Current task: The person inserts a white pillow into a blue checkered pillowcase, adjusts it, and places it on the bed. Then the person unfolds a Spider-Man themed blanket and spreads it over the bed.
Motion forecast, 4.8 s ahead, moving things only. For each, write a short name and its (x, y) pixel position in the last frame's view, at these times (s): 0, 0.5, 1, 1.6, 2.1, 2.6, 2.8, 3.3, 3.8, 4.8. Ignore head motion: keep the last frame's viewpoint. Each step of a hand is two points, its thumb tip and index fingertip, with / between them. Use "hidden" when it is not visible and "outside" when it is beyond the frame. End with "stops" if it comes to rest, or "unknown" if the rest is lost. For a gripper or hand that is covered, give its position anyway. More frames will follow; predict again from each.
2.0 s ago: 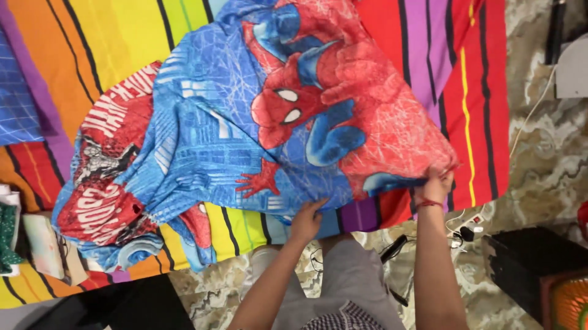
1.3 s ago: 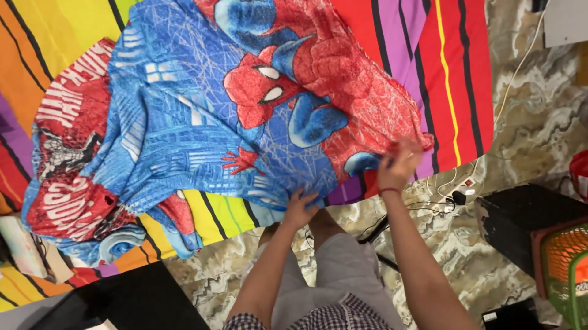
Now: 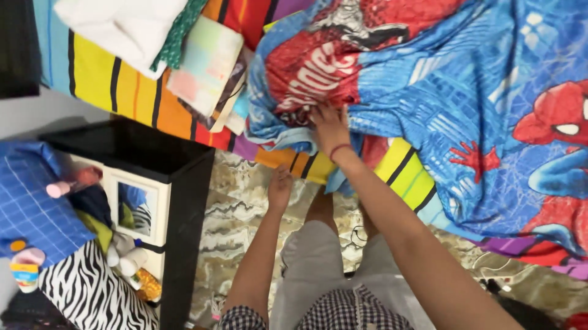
Spider-Man blanket: (423, 92) (438, 88) (454, 103) (471, 112) (450, 103) (408, 101) (408, 99) (398, 99) (407, 99) (436, 120)
left hand: (283, 174)/(280, 162) (307, 196)/(298, 182) (321, 188)/(315, 173) (332, 184)/(323, 170) (300, 180)/(299, 166) (240, 146)/(242, 120) (246, 158)/(255, 141) (205, 135)/(230, 138) (267, 152)/(274, 128) (292, 175)/(303, 174)
right hand: (315, 129)/(311, 108) (464, 155)/(457, 150) (319, 131)/(323, 108) (427, 162)/(464, 150) (311, 98)/(325, 85) (220, 151)/(213, 153) (271, 117)/(268, 114) (331, 95)/(318, 84) (277, 133)/(283, 112) (468, 169)/(480, 155)

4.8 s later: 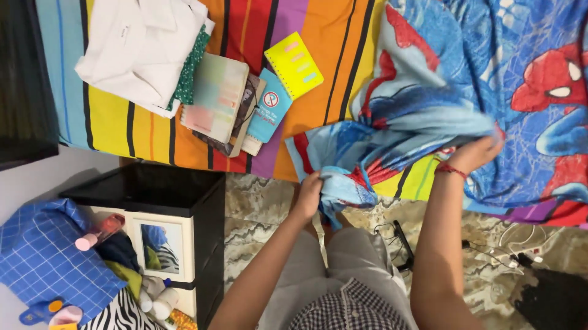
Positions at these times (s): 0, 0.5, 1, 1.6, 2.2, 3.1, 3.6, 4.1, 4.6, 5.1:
Spider-Man blanket: (450, 101) (439, 107) (453, 94) (446, 107) (446, 116) (358, 68) (313, 46) (333, 71) (333, 71) (353, 90)
left hand: (324, 179)/(333, 176) (330, 182)/(351, 179) (358, 205)/(356, 209) (383, 233)/(378, 217) (375, 227)/(370, 216) (111, 148)/(131, 119) (118, 147)/(125, 145) (182, 161)/(173, 147) (287, 178)/(287, 168) (320, 191)/(318, 180)
right hand: (490, 139)/(498, 125) (383, 121)/(381, 118) outside (373, 144)/(412, 133) (478, 147)/(465, 134) outside (113, 19)/(108, 0) (225, 79)/(223, 66) (359, 151)/(364, 144) (406, 126)/(405, 126)

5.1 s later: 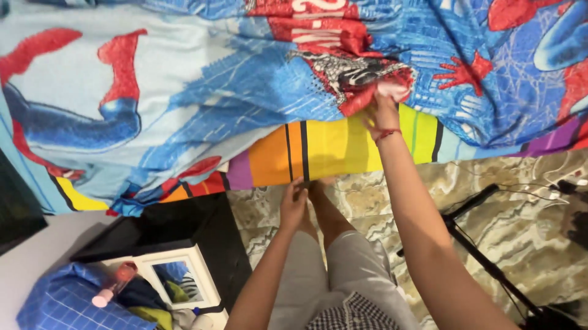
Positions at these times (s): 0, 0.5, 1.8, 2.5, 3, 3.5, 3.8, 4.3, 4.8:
Spider-Man blanket: (312, 69) (292, 38) (328, 67) (332, 81) (467, 83) (425, 52) (392, 48) (467, 27) (545, 40)
left hand: (305, 189)/(301, 177) (308, 152)/(306, 129) (347, 197)/(362, 175) (318, 188)/(315, 172) (471, 197)/(470, 152) (454, 181)/(489, 169) (371, 156)/(387, 142) (494, 162)/(509, 127) (548, 158)/(545, 141)
right hand: (376, 90)/(377, 90) (382, 108)/(375, 106) (456, 153)/(436, 142) (553, 175)/(540, 165) outside (544, 129)/(522, 126) outside outside/(576, 96) outside

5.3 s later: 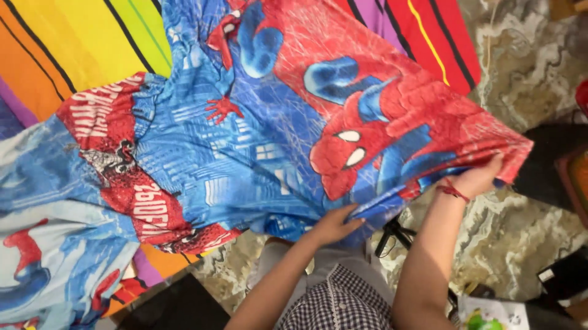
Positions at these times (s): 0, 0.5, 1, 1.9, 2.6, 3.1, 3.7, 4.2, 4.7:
Spider-Man blanket: (216, 160) (192, 178) (160, 153) (178, 148) (183, 148) (187, 148) (191, 135) (205, 134) (211, 132)
left hand: (362, 221)/(361, 206) (299, 226)/(300, 212) (212, 180)/(214, 165) (289, 155)/(276, 133) (273, 174)/(278, 164) (287, 191)/(291, 180) (298, 152)/(290, 135) (314, 152)/(308, 133) (326, 156)/(321, 138)
right hand: (499, 153)/(502, 148) (438, 162)/(434, 158) (370, 52)/(375, 51) (338, 100)/(352, 98) (373, 100)/(372, 104) (380, 136)/(388, 131) (354, 84)/(367, 65) (362, 94)/(361, 79) (407, 82)/(410, 77)

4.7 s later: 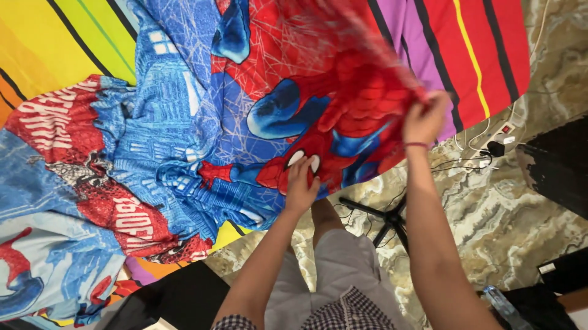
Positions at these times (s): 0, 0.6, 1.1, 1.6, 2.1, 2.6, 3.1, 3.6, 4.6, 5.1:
Spider-Man blanket: (179, 160) (168, 153) (157, 140) (153, 132) (154, 131) (157, 138) (143, 139) (141, 138) (160, 150) (171, 151)
left hand: (317, 178)/(313, 158) (293, 155)/(285, 132) (243, 120)/(232, 99) (223, 102)/(213, 87) (219, 103)/(213, 89) (227, 112)/(213, 91) (181, 90)/(164, 78) (213, 83)/(188, 54) (302, 183)/(297, 160) (284, 184)/(286, 162)
right hand: (423, 99)/(428, 95) (342, 40)/(338, 34) outside outside outside outside outside outside (390, 123)/(409, 108) (422, 91)/(428, 103)

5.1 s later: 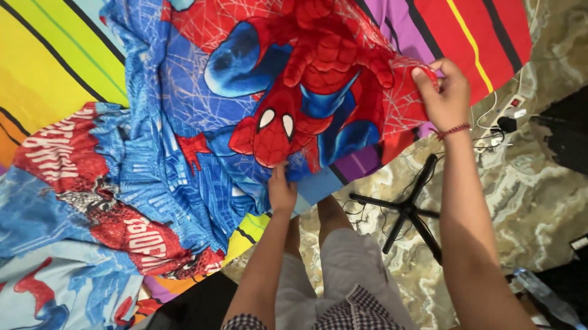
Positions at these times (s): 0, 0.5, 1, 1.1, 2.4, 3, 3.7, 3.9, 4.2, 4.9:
Spider-Man blanket: (170, 165) (169, 167) (172, 169) (173, 166) (143, 147) (141, 118) (183, 99) (178, 86) (189, 94) (170, 93)
left hand: (288, 185)/(288, 163) (293, 183)/(291, 169) (291, 187)/(292, 175) (291, 191)/(293, 179) (287, 146)/(280, 127) (227, 69)/(220, 46) (192, 24)/(186, 12) outside (195, 6)/(189, 12) (244, 54)/(240, 33)
right hand: (417, 70)/(425, 82) (375, 120)/(381, 94) (415, 108)/(416, 103) (431, 104)/(432, 111) outside outside outside outside outside outside

